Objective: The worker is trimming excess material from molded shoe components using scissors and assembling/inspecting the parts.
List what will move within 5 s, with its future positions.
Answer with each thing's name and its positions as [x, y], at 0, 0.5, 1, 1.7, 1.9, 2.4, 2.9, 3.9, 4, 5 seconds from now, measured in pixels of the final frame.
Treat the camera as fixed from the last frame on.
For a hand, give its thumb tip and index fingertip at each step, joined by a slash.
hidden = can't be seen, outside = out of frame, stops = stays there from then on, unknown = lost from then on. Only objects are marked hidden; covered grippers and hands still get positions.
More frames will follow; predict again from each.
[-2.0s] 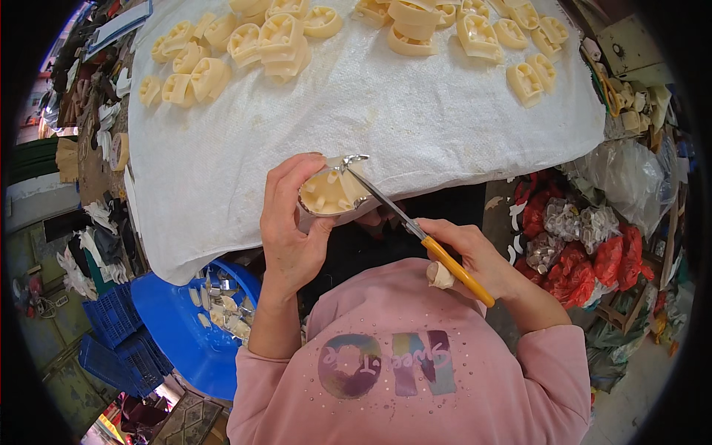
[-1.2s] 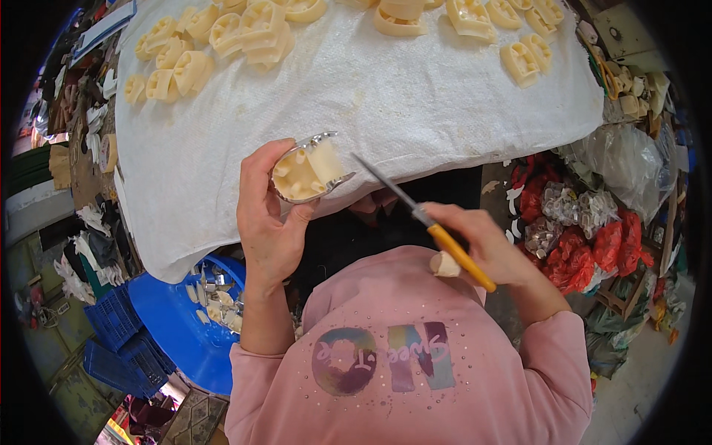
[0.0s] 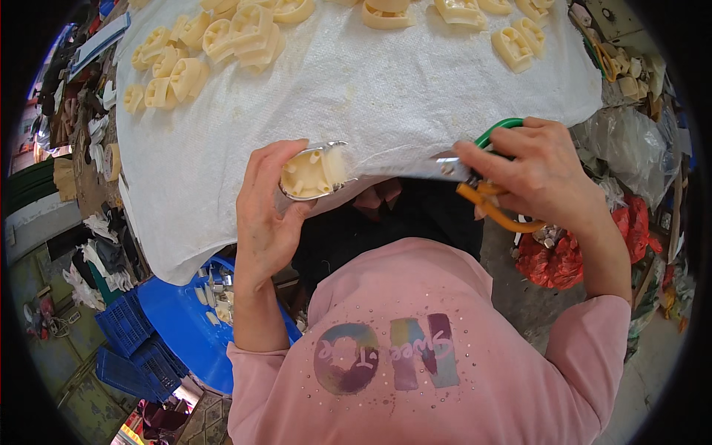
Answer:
scissors with green and yellow handles: [458, 172] [515, 114] [443, 103] [428, 69] [445, 40] [417, 48] [447, 77] [425, 68] [417, 74] [415, 82]
cream shoe heel with silver wrap: [313, 172] [342, 147] [337, 148] [334, 149] [337, 147] [339, 147] [290, 184] [217, 303] hidden hidden
left hand: [318, 201]/[303, 145] [333, 176]/[324, 126] [336, 174]/[329, 125] [336, 177]/[329, 125] [333, 175]/[327, 124] [338, 172]/[331, 124] [308, 198]/[266, 163] [225, 298]/[202, 302] [218, 293]/[195, 294] [311, 154]/[301, 120]
right hand: [485, 190]/[468, 155] [533, 168]/[472, 86] [419, 132]/[407, 83] [401, 89]/[397, 43] [412, 66]/[405, 19] [391, 77]/[379, 38] [451, 110]/[441, 53] [452, 92]/[439, 60] [441, 103]/[425, 72] unknown

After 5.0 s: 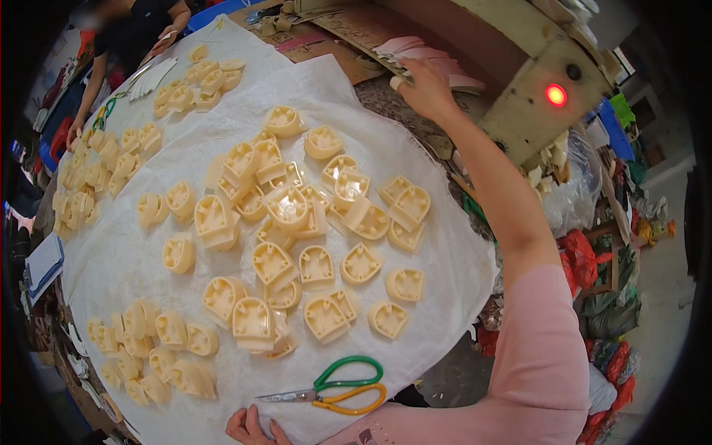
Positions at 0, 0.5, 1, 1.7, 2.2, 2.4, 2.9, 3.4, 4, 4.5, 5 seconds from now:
cream molded shoe heel: [253, 322] [253, 322] [253, 322] [253, 322] [253, 322] [253, 322] [253, 322] [253, 322] [253, 322] [253, 322] [263, 300]
bunch of curved white-backed silver strips: [414, 53] [407, 51] [402, 50] [300, 152] outside outside outside outside outside stops
single curved white-backed silver strip: hidden hidden hidden hidden hidden hidden hidden [251, 421] [239, 406] outside outside
left hand: [270, 423]/[252, 407] [270, 425]/[253, 413] [269, 427]/[254, 413] [269, 423]/[251, 412] [227, 442]/[216, 429] [230, 434]/[215, 425] [255, 444]/[226, 432] outside [288, 444]/[283, 442] outside/[263, 441] outside/[250, 438]
right hand: [398, 81]/[401, 60] [392, 54]/[381, 46] [402, 33]/[395, 27] [372, 123]/[364, 103] outside outside [303, 429]/[269, 427] [300, 418]/[281, 416] [280, 413]/[269, 409] [299, 434]/[284, 431] [286, 303]/[260, 269]

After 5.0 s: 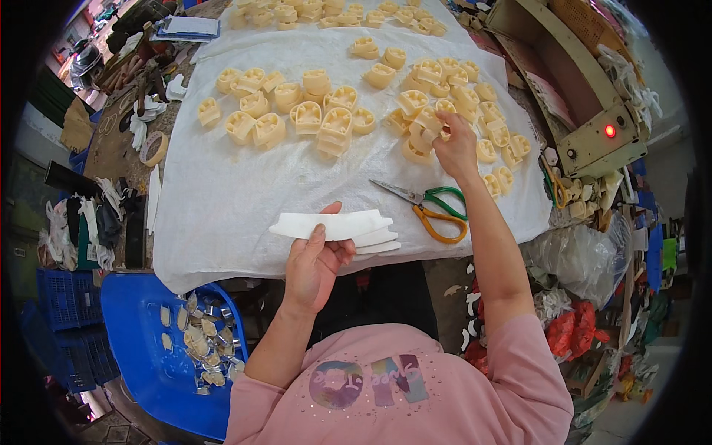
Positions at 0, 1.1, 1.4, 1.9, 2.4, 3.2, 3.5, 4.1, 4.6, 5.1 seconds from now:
cream molded shoe heel: [427, 126] [382, 255] [378, 261] [377, 259] [374, 251] [372, 259] [367, 253] [370, 271] [361, 271] [364, 274]
single curved white-backed silver strip: [330, 225] [329, 235] [333, 245] [338, 250] [341, 249] [357, 256] [356, 246] [355, 269] [345, 265] [354, 268]
left hand: [317, 224]/[337, 206] [320, 237]/[339, 220] [333, 247]/[357, 226] [336, 252]/[360, 226] [337, 249]/[354, 227] [348, 258]/[355, 248] [353, 263]/[351, 237] [357, 279]/[353, 257] [347, 268]/[350, 262] [355, 272]/[351, 261]
right hand: [434, 140]/[437, 111] [383, 263]/[393, 237] [386, 260]/[390, 249] [383, 259]/[389, 245] [374, 258]/[385, 238] [377, 275]/[373, 266] [372, 271]/[369, 260] [374, 284]/[370, 269] [375, 282]/[373, 276] [375, 282]/[376, 277]

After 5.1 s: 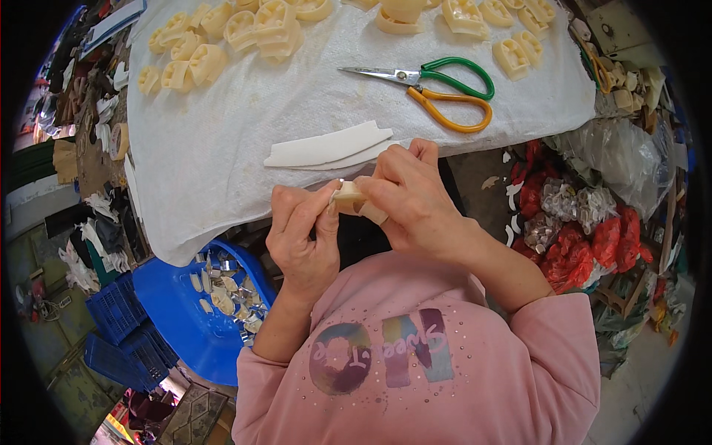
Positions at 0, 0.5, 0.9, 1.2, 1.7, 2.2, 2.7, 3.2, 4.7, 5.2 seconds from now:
cream molded shoe heel: [352, 197] [369, 212] [369, 219] [367, 206] [325, 182] [376, 207] [369, 198] [382, 213] [382, 228] [354, 220]
single curved white-backed silver strip: [336, 192] [353, 199] [351, 197] [349, 195] [332, 147] [381, 184] [362, 181] [397, 192] hidden [365, 206]
left hand: [337, 199]/[329, 184] [357, 207]/[348, 198] [354, 205]/[341, 223] [368, 210]/[350, 212] [326, 206]/[316, 209] [370, 230]/[372, 230] [373, 222]/[375, 225] [384, 231]/[366, 241] [375, 229]/[369, 223] [338, 220]/[334, 215]
right hand: [372, 204]/[369, 198] [385, 212]/[366, 197] [390, 220]/[365, 213] [379, 208]/[361, 198] [395, 205]/[413, 169] [436, 180]/[412, 178] [400, 191]/[383, 182] [398, 224]/[367, 166] [386, 213]/[385, 203] [388, 210]/[379, 185]

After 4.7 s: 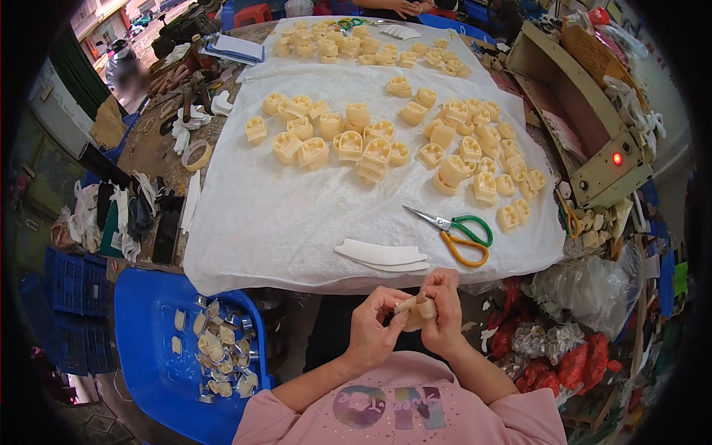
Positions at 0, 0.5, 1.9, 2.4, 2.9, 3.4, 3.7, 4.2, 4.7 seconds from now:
cream molded shoe heel: [413, 313] [401, 300] [417, 315] [413, 293] [412, 304] [405, 310] [403, 310] [413, 319] [402, 302]
single curved white-backed silver strip: hidden [410, 293] [414, 329] [415, 276] [414, 284] [405, 292] [399, 290] [402, 287] [406, 284]
left hand: [410, 311]/[404, 308] [393, 297]/[386, 296] [419, 303]/[406, 305] [405, 307]/[406, 302] [401, 296]/[408, 268] [391, 284]/[407, 275] [399, 291]/[406, 277] [411, 292]/[412, 273] [391, 281]/[398, 268]
right hand: [416, 304]/[420, 296] [424, 298]/[421, 282] [422, 302]/[426, 301] [437, 298]/[435, 265] [412, 326]/[423, 275] [405, 330]/[416, 274] [404, 328]/[409, 282] [408, 305]/[401, 300] [420, 303]/[404, 277]

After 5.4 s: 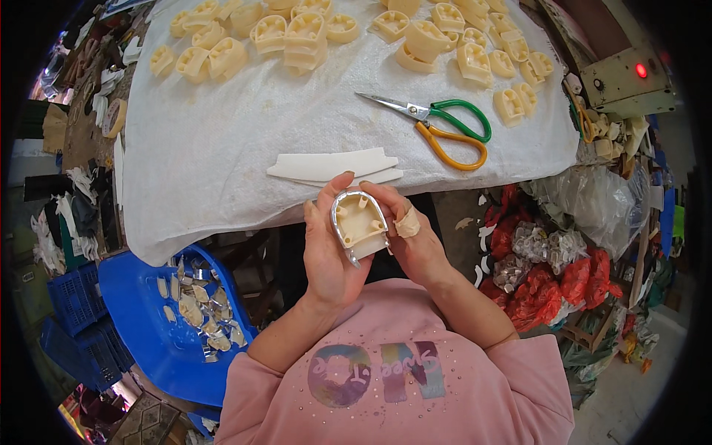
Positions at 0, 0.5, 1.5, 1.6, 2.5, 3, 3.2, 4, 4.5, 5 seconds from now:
cream molded shoe heel: [359, 222] [355, 227] [361, 222] [361, 221] [357, 226] [372, 221] [367, 230] [379, 241] [369, 225] [376, 225]
single curved white-backed silver strip: [354, 191] [348, 196] [356, 196] [355, 195] [345, 196] [386, 218] [394, 215] [382, 212] [377, 193] [395, 201]
left hand: [294, 202]/[347, 174] [291, 205]/[345, 178] [312, 208]/[343, 181] [316, 209]/[345, 183] [312, 203]/[345, 184] [399, 256]/[358, 181] [381, 254]/[362, 200] [380, 244]/[373, 210] [381, 231]/[379, 200] [387, 228]/[376, 195]
right hand: [396, 206]/[361, 185] [397, 214]/[365, 190] [351, 245]/[358, 188] [350, 243]/[359, 190] [377, 224]/[359, 186] [386, 233]/[383, 197] [394, 221]/[386, 199] [393, 218]/[377, 222] [394, 211]/[380, 184] [410, 208]/[383, 186]

